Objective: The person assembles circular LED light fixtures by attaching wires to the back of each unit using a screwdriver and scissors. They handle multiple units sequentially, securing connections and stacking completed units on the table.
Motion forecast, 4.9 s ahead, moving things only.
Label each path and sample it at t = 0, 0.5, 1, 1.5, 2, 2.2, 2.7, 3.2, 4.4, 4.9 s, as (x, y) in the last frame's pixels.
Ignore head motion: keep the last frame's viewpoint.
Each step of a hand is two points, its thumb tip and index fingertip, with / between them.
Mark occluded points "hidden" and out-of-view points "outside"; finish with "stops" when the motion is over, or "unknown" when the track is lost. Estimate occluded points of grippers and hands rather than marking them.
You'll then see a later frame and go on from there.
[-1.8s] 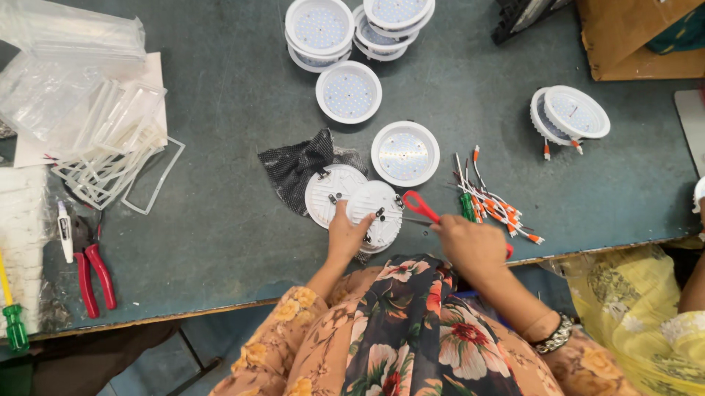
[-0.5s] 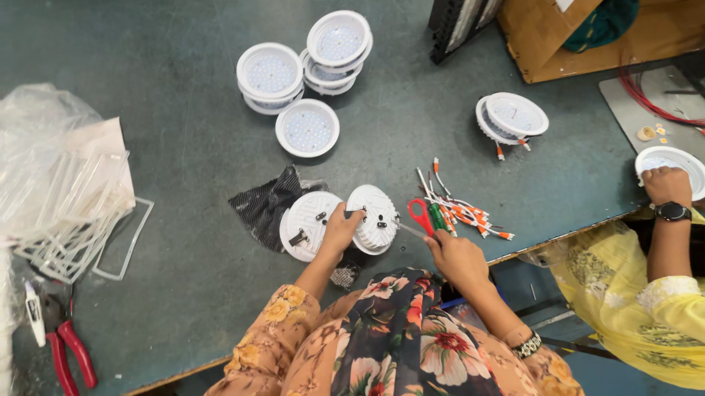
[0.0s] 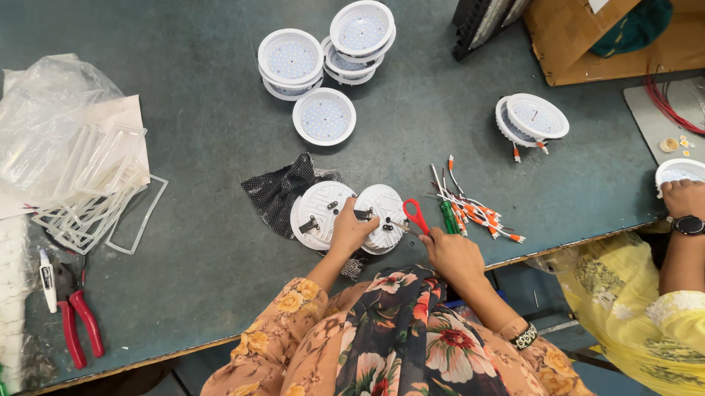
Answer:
red-handled scissors: (418, 228) (411, 226) (411, 229) (430, 226) (443, 221) (440, 203) (405, 183) (398, 181) (419, 174) (401, 151)
round white LED fixture: (380, 218) (378, 221) (378, 226) (392, 254) stops
round white LED fixture: (324, 117) (324, 117) (324, 117) (324, 117) (341, 133) (377, 162) (371, 183) (370, 186) (365, 189) (344, 206)
left hand: (378, 218)/(359, 203) (378, 226)/(358, 208) (376, 227)/(360, 213) (346, 199)/(334, 179) (356, 151)/(353, 147) (366, 154)/(362, 155) (371, 177)/(354, 169) (370, 182)/(352, 173) (361, 186)/(347, 179) (339, 205)/(329, 197)
right hand: (422, 236)/(436, 241) (413, 233)/(425, 233) (418, 232)/(430, 234) (437, 237)/(451, 240) (443, 235)/(454, 240) (437, 216)/(450, 223) (408, 193)/(422, 197) (404, 191)/(414, 188) (429, 175)/(430, 172) (447, 194)/(448, 189)

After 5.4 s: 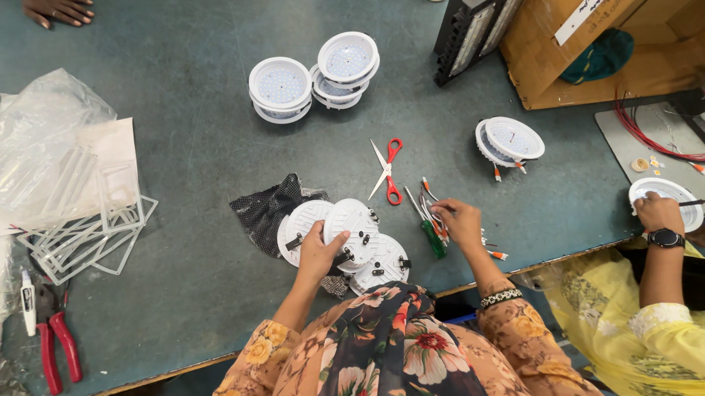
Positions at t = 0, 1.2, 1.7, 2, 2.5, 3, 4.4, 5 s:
round white LED fixture: (351, 233) (362, 231) (366, 232) (367, 233) (370, 230) (374, 228) stops
short wire with orange connector: (432, 202) (391, 236) (390, 239) (390, 240) (390, 242) (395, 240) stops
left hand: (347, 233)/(338, 224) (357, 235)/(351, 224) (364, 238)/(355, 226) (365, 239)/(357, 227) (376, 248)/(362, 231) (379, 249)/(365, 231) (379, 250)/(367, 232) (382, 254)/(370, 236)
right hand: (434, 208)/(435, 204) (385, 238)/(386, 234) (387, 241)/(389, 235) (388, 242)/(391, 237) (389, 244)/(393, 240) (393, 242)/(398, 239) stops

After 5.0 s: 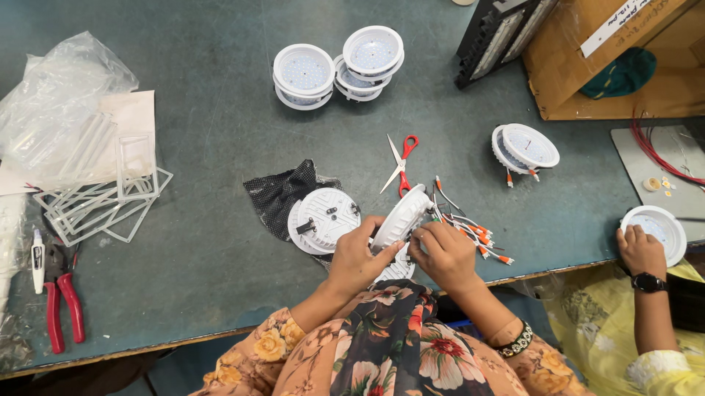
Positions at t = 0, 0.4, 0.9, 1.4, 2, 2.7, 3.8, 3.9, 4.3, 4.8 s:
round white LED fixture: (401, 218) (378, 211) (341, 210) (347, 205) (347, 205) (348, 204) (387, 222) stops
short wire with orange connector: (415, 233) (426, 231) (423, 241) (414, 249) (444, 259) (426, 234) (410, 233) stops
left hand: (401, 244)/(389, 226) (372, 227)/(362, 215) (334, 218)/(316, 196) (403, 252)/(399, 240) (373, 230)/(372, 226) (335, 195)/(317, 182) (381, 224)/(361, 203) (382, 225)/(362, 204) (385, 227)/(364, 205) (388, 229)/(367, 206)
right hand: (414, 235)/(417, 233) (422, 234)/(426, 231) (418, 245)/(421, 241) (413, 252)/(417, 244) (433, 260)/(434, 255) (420, 238)/(418, 238) (409, 237)/(413, 232) stops

